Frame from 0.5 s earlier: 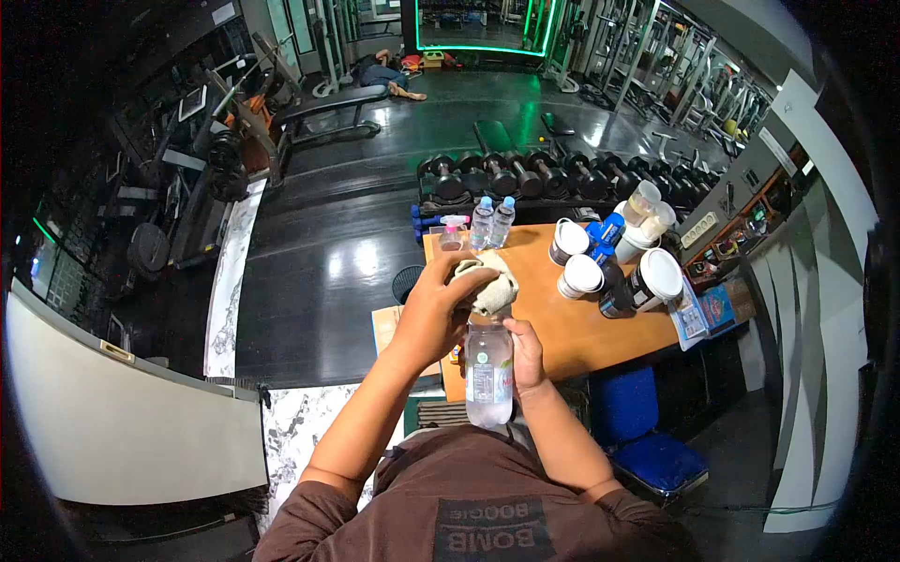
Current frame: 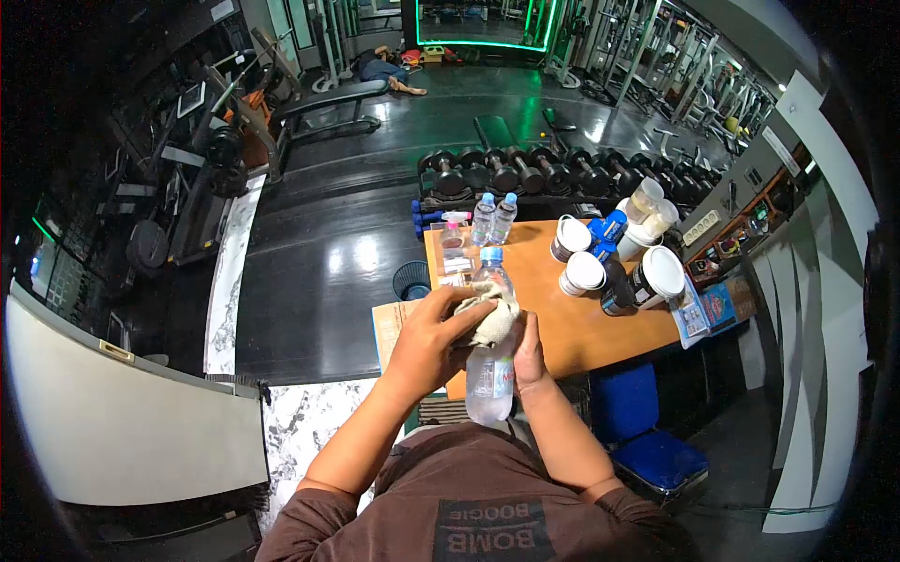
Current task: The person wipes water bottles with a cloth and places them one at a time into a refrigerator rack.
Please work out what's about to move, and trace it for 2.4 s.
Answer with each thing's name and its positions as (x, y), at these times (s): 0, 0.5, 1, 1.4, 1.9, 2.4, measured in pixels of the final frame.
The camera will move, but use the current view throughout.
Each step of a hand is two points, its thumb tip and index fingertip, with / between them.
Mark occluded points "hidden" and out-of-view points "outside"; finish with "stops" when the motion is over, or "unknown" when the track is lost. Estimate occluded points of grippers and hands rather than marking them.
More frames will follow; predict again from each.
clear water bottle with blue cap: (491, 344) (501, 340) (502, 336) (515, 327) (508, 333) (517, 329)
off-white cloth: (487, 315) (462, 310) (500, 333) (492, 369) (509, 337) (487, 343)
left hand: (472, 335)/(494, 298) (449, 326)/(468, 287) (482, 358)/(512, 334) (469, 388)/(497, 353) (487, 357)/(510, 332) (461, 362)/(494, 328)
right hand: (525, 303)/(482, 294) (526, 303)/(478, 315) (533, 296)/(490, 294) (545, 293)/(498, 296) (539, 298)/(499, 295) (553, 288)/(507, 287)

